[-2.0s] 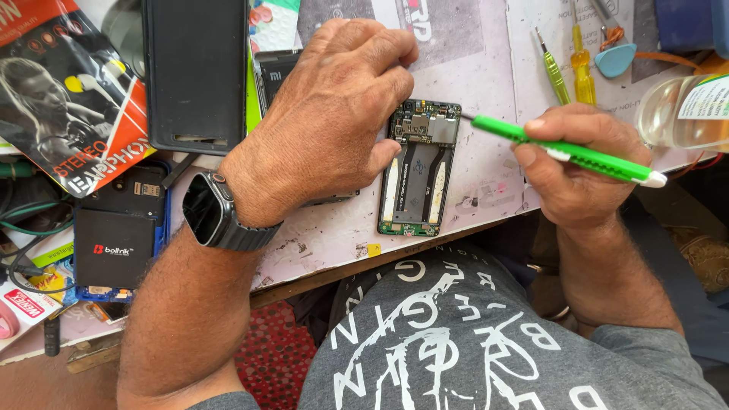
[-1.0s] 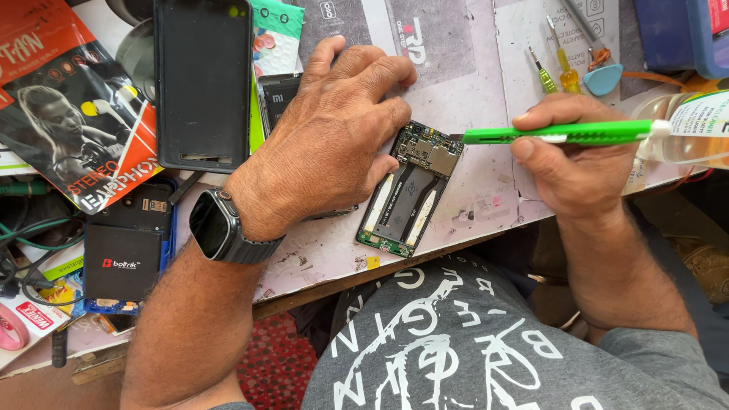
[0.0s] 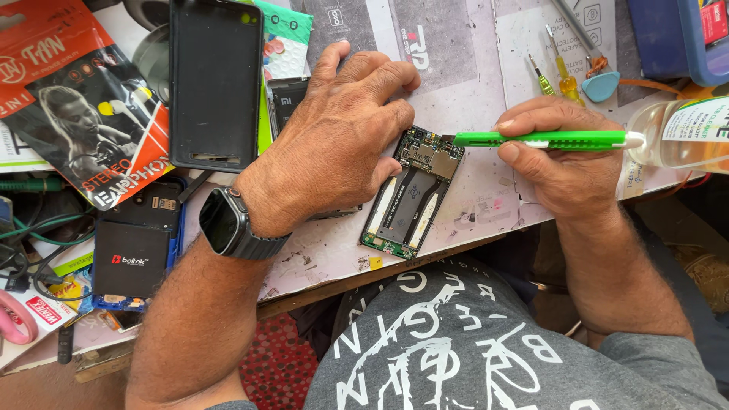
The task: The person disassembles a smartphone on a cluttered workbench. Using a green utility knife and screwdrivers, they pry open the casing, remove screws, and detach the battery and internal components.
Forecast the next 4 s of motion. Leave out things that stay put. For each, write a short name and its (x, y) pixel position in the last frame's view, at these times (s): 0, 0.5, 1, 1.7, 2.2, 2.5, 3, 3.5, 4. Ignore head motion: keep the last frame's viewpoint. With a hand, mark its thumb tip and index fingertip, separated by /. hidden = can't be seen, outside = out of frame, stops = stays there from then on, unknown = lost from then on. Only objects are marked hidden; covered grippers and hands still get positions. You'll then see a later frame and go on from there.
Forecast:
green utility knife: (543, 139) (544, 118) (540, 102) (563, 91) (545, 112) (551, 125) (565, 147) (602, 131) (611, 98)
opened smartphone with exposed circuit board: (412, 194) (411, 192) (410, 192) (409, 193) (428, 197) (426, 210) (425, 222) (430, 212) (442, 201)
left hand: (398, 168)/(406, 121) (396, 165)/(405, 125) (393, 163)/(404, 121) (391, 161)/(402, 122) (445, 219)/(402, 153) (438, 233)/(388, 167) (446, 246)/(404, 199) (441, 212)/(429, 186) (440, 202)/(450, 180)
right hand: (502, 149)/(511, 129) (515, 126)/(514, 116) (514, 109)/(509, 107) (549, 91)/(531, 98) (507, 116)/(504, 104) (511, 130)/(508, 123) (528, 143)/(522, 135) (573, 124)/(565, 118) (581, 98)/(561, 95)

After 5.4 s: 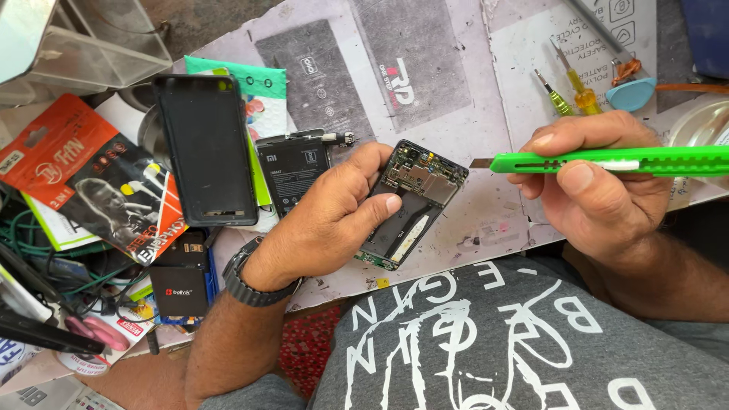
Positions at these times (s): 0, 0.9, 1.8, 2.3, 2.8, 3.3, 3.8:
green utility knife: (621, 162) (627, 152) (580, 192) (567, 187) (569, 169) (566, 162) (555, 164)
opened smartphone with exposed circuit board: (407, 205) (401, 202) (403, 208) (404, 218) stops
left hand: (392, 203)/(407, 172) (388, 193)/(406, 158) (388, 199)/(404, 165) (393, 210)/(404, 177) (392, 214)/(404, 176) (383, 215)/(411, 179) (393, 230)/(420, 180)
right hand: (578, 168)/(557, 144) (586, 159)/(570, 136) (520, 180)/(517, 156) (504, 190)/(501, 163) (512, 174)/(504, 157) stops

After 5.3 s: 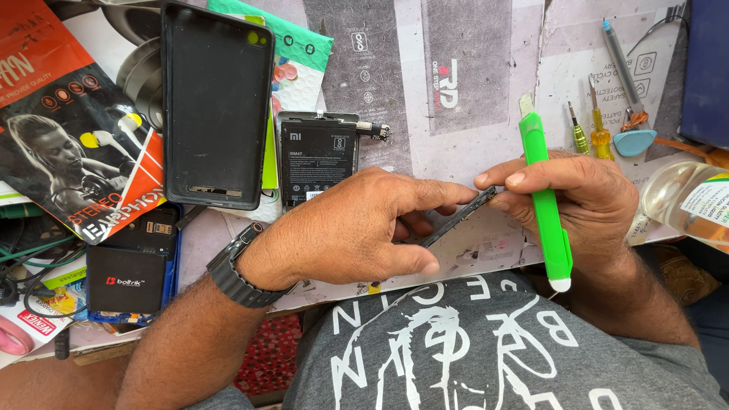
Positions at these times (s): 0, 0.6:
opened smartphone with exposed circuit board: (458, 218) (442, 229)
left hand: (429, 266)/(472, 193) (425, 222)/(462, 195)

